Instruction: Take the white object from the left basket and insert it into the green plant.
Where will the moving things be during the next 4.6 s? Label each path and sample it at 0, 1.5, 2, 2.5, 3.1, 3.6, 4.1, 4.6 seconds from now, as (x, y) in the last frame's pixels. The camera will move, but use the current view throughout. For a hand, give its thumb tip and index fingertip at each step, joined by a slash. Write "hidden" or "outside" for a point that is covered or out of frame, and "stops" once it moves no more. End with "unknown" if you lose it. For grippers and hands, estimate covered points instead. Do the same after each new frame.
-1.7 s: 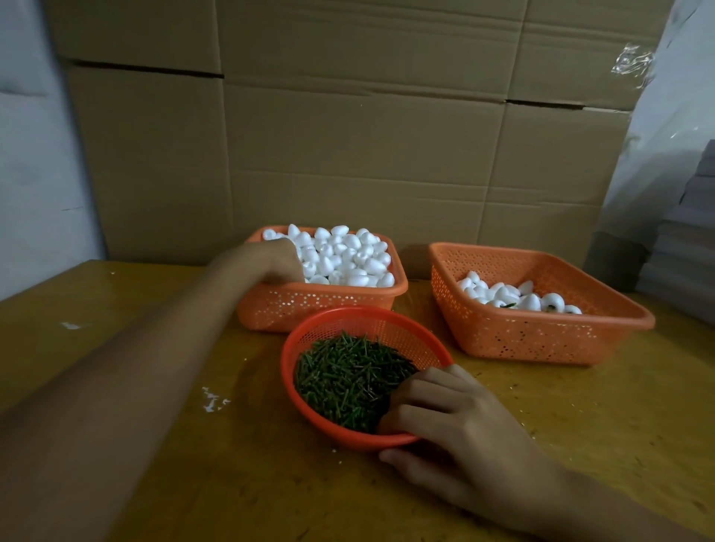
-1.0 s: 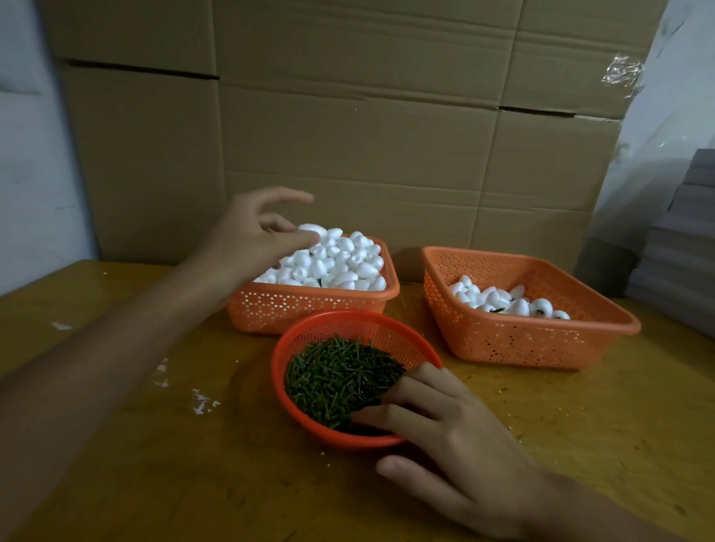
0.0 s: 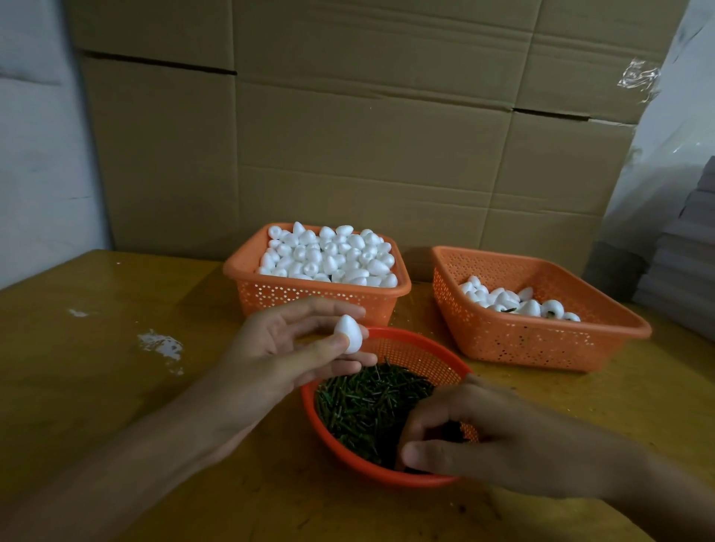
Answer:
white foam bud: hidden (363, 373) (364, 379) (362, 371) (356, 360) (353, 348) (361, 354) (370, 365)

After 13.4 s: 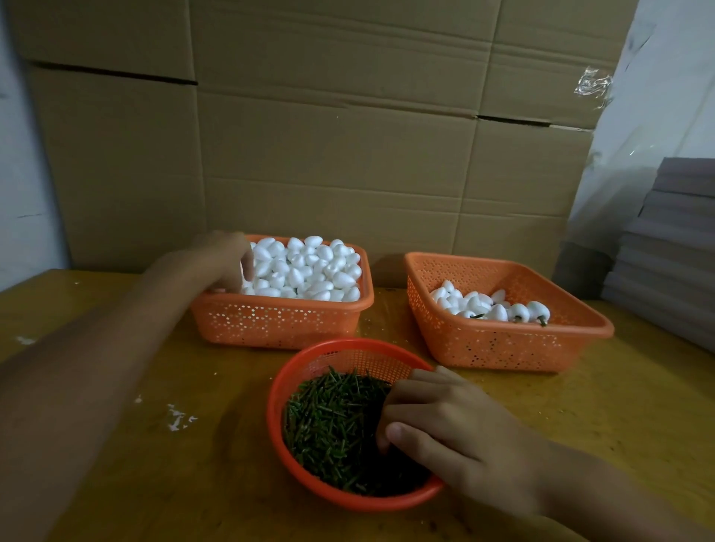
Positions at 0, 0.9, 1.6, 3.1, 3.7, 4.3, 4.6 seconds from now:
white foam bud: hidden (271, 318) (273, 343) (297, 380) (299, 390) (303, 400) (301, 393)
short green stem: hidden hidden (359, 458) (370, 412) (370, 412) (373, 410) (381, 404)
left hand: (238, 291)/(252, 277) (263, 324)/(275, 303) (265, 351)/(280, 324) (297, 402)/(308, 364) (304, 426)/(312, 385) (314, 431)/(317, 387) (322, 422)/(314, 380)
right hand: (385, 419)/(384, 447) (379, 458)/(370, 449) (381, 457)/(369, 450) (380, 411)/(374, 404) (380, 412)/(376, 404) stops

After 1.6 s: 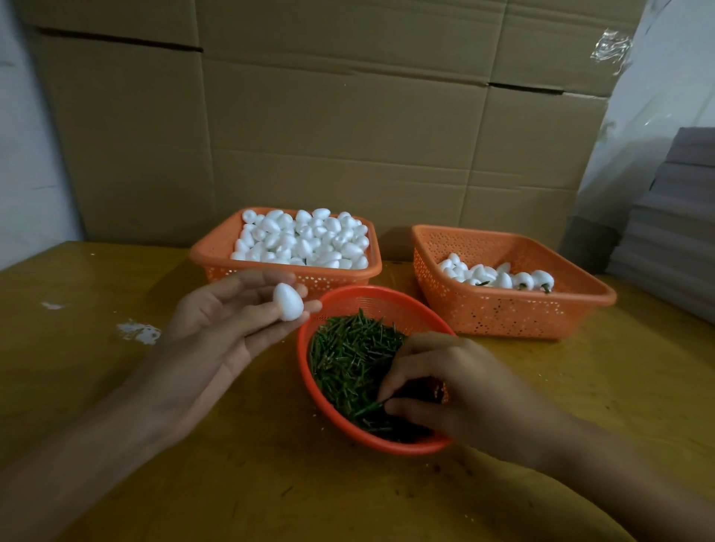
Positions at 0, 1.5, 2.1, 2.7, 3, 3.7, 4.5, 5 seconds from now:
white foam bud: (288, 302) (312, 336) (313, 345) (318, 353) (316, 347) (319, 344) (349, 367) (363, 381)
short green stem: (370, 408) (381, 366) (380, 365) (383, 364) (391, 359) (384, 360) hidden hidden
left hand: (282, 306)/(295, 283) (313, 352)/(322, 321) (319, 375)/(327, 338) (329, 379)/(331, 341) (336, 372)/(329, 334) (319, 358)/(316, 323) (339, 375)/(341, 338) (353, 383)/(351, 336)
right hand: (390, 407)/(378, 401) (390, 365)/(384, 359) (390, 365)/(386, 359) (393, 367)/(388, 362) (392, 364)/(390, 360) (393, 367)/(399, 368) unknown

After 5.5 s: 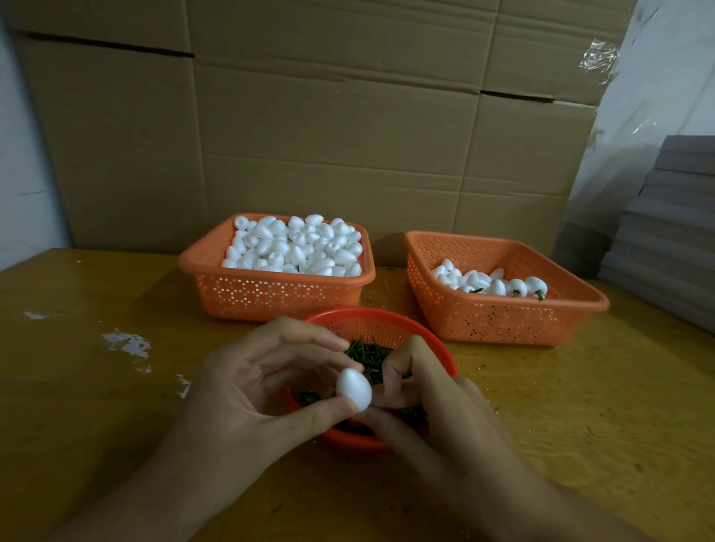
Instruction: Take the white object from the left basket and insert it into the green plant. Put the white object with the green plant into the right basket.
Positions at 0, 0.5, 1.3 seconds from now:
white foam bud: (354, 389) (370, 365) (548, 297)
left hand: (350, 404)/(350, 354) (344, 401)/(339, 334) (190, 347)/(183, 351)
right hand: (352, 416)/(386, 393) (373, 384)/(403, 370) (567, 287)/(573, 286)

